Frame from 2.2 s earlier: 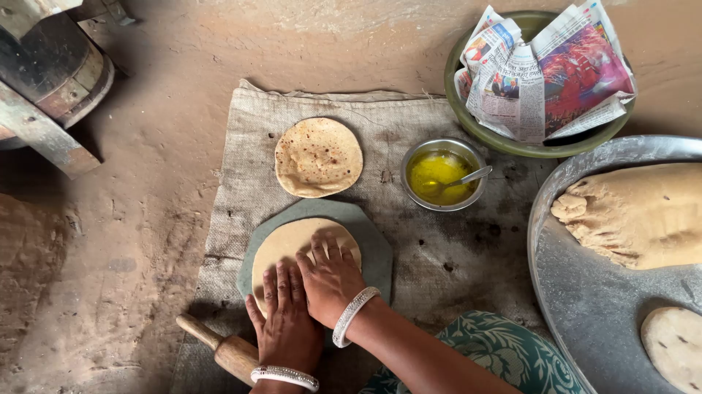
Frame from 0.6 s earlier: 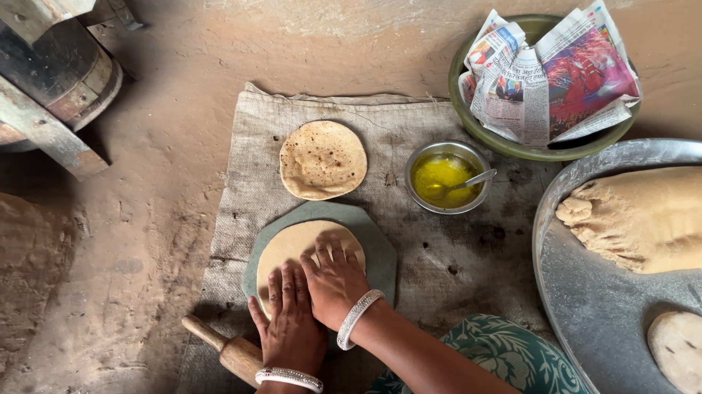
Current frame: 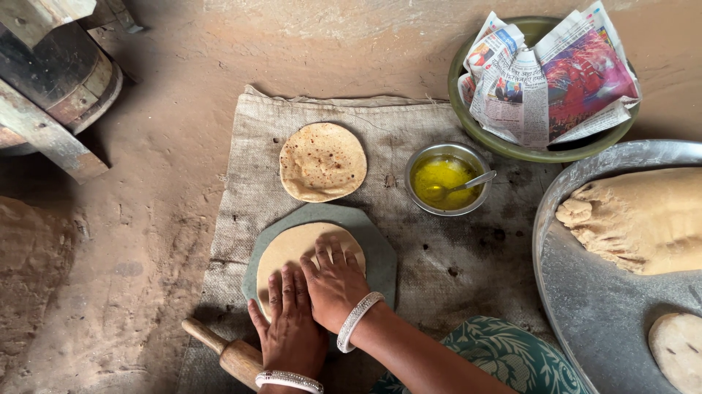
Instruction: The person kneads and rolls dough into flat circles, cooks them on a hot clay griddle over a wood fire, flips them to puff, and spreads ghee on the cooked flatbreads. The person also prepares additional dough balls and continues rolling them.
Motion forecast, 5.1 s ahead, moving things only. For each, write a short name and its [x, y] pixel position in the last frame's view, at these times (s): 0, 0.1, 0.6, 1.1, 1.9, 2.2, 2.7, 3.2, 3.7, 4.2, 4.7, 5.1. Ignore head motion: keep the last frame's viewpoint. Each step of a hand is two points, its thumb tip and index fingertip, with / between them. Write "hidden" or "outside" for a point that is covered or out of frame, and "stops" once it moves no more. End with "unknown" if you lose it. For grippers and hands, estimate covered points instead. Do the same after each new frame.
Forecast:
left hand: [319, 309]/[295, 264] [319, 309]/[296, 265] [319, 309]/[292, 264] [292, 282]/[274, 242] [299, 275]/[259, 249] [299, 273]/[247, 245] [299, 276]/[267, 239] [307, 271]/[241, 236] [282, 284]/[265, 230] [296, 269]/[262, 227] [314, 294]/[262, 228] [310, 285]/[267, 232]
right hand: [315, 288]/[308, 253] [317, 289]/[308, 253] [317, 292]/[303, 257] [277, 265]/[282, 245] [260, 292]/[287, 231] [260, 283]/[287, 237] [260, 284]/[289, 237] [266, 282]/[287, 238] [258, 299]/[279, 232] [261, 292]/[286, 230] [259, 303]/[284, 229] [257, 304]/[286, 227]

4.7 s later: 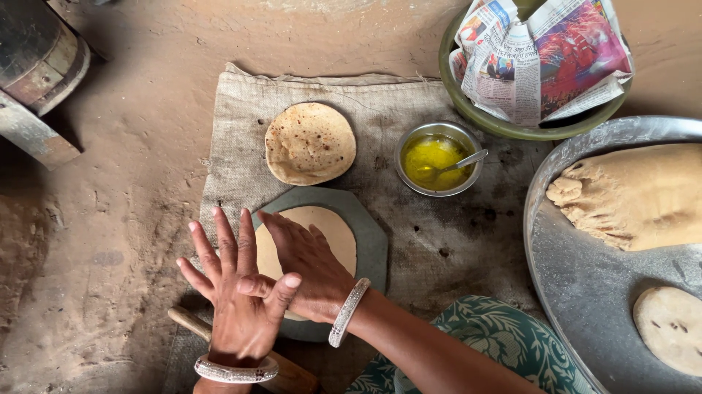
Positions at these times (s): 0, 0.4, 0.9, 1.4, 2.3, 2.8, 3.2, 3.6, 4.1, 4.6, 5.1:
left hand: [301, 281]/[243, 213] [297, 271]/[249, 218] [282, 266]/[245, 217] [267, 260]/[256, 228] [278, 268]/[257, 227] [288, 284]/[263, 247] [300, 306]/[267, 264] [275, 332]/[233, 280] [1, 359]/outside outside outside
right hand: [243, 292]/[267, 213] [241, 293]/[269, 212] [242, 280]/[266, 216] [257, 256]/[268, 226] [256, 268]/[270, 228] [274, 282]/[278, 249] [279, 306]/[280, 273] [253, 321]/[258, 276] [44, 347]/[13, 278] outside outside

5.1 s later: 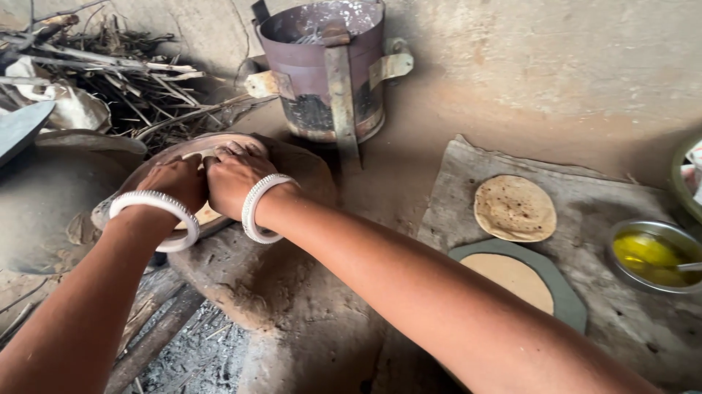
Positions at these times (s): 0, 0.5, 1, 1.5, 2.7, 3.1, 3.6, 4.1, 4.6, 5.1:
puffed flatbread with brown spots: [197, 186] [204, 187] [211, 188] [215, 193] [210, 191] [212, 197] [213, 196] [219, 198] [226, 200] [225, 197]
left hand: [202, 172]/[199, 166] [192, 181]/[215, 168] [212, 171]/[222, 162] [220, 172]/[215, 158] [209, 171]/[213, 163] [204, 168]/[210, 168] [197, 173]/[210, 174] [221, 167]/[210, 167] [224, 181]/[227, 164] [225, 177]/[217, 162]
right hand: [217, 181]/[212, 164] [227, 200]/[226, 199] [227, 200]/[226, 200] [232, 196]/[231, 201] [226, 181]/[231, 170] [234, 195]/[245, 185] [243, 189]/[245, 185] [242, 188]/[240, 187] [242, 186]/[249, 190] [243, 179]/[235, 172]

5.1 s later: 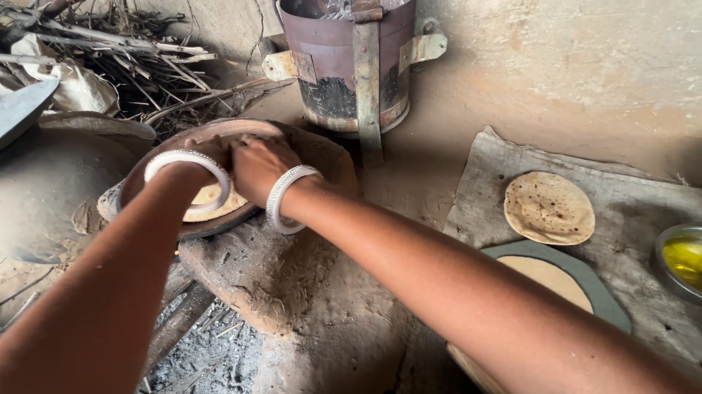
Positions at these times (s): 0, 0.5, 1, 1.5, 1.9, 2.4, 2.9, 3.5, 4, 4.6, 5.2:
puffed flatbread with brown spots: [227, 184] [219, 185] [221, 179] [227, 182] [225, 182] [227, 179] [228, 180] [229, 184] [213, 160] [173, 126] [203, 186]
left hand: [228, 161]/[219, 145] [217, 145]/[203, 140] [215, 159]/[216, 150] [225, 143]/[219, 133] [218, 153]/[217, 129] [240, 161]/[231, 148] [244, 152]/[200, 141] [239, 140]/[211, 146] [246, 169]/[224, 114] [189, 105]/[170, 93] [221, 154]/[238, 149]
right hand: [247, 164]/[239, 156] [228, 169]/[225, 157] [248, 174]/[253, 168] [264, 166]/[253, 144] [269, 162]/[260, 130] [278, 151]/[268, 127] [278, 143]/[273, 119] [283, 131]/[281, 114] [270, 137]/[259, 113] [275, 111]/[280, 97] [291, 113]/[294, 103]

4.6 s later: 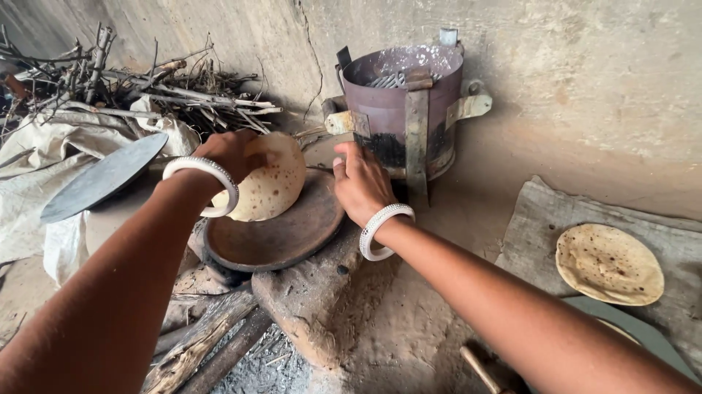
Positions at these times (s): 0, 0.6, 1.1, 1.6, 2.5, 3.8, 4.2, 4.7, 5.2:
puffed flatbread with brown spots: [259, 177] [278, 226] [283, 227] [293, 224] [293, 224] [286, 224] [296, 220] [292, 179] [443, 248]
left hand: [267, 155]/[251, 145] [289, 195]/[302, 190] [298, 178]/[272, 192] [281, 161]/[260, 204] [297, 167]/[298, 146] [317, 187]/[288, 177] [336, 203]/[293, 184] [291, 128]/[288, 160] [319, 171]/[397, 215]
right hand: [338, 160]/[342, 147] [351, 161]/[353, 152] [321, 179]/[327, 172] [324, 176]/[332, 167] [347, 188]/[345, 172] [333, 205]/[326, 191] [345, 201]/[338, 179] [369, 175]/[368, 167] [505, 174]/[449, 217]

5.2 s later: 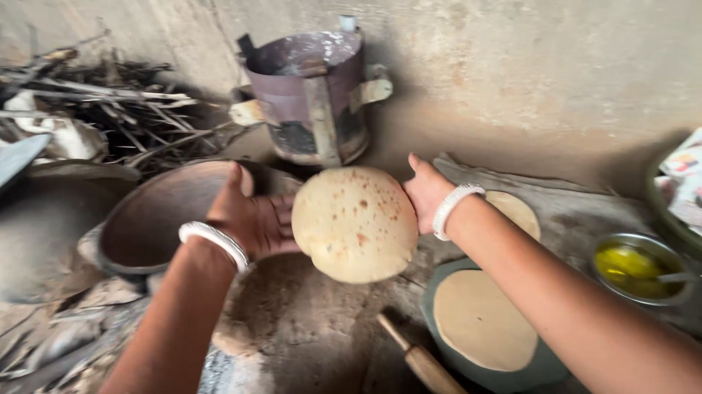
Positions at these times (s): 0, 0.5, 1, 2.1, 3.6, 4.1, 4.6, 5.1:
puffed flatbread with brown spots: [354, 224] [430, 257] [392, 239] [190, 231] stops
left hand: [229, 159]/[314, 197] [345, 218]/[394, 250] [357, 195]/[370, 208] [229, 196]/[219, 204] [228, 222]/[202, 189] [242, 232]/[208, 199] [247, 238]/[210, 199] [242, 238]/[212, 201]
right hand: [411, 153]/[367, 196] [486, 182]/[448, 223] [424, 183]/[408, 204] [255, 186]/[238, 174] [238, 209]/[218, 189] [243, 212]/[226, 196] [247, 215]/[227, 197] [251, 215]/[229, 197]

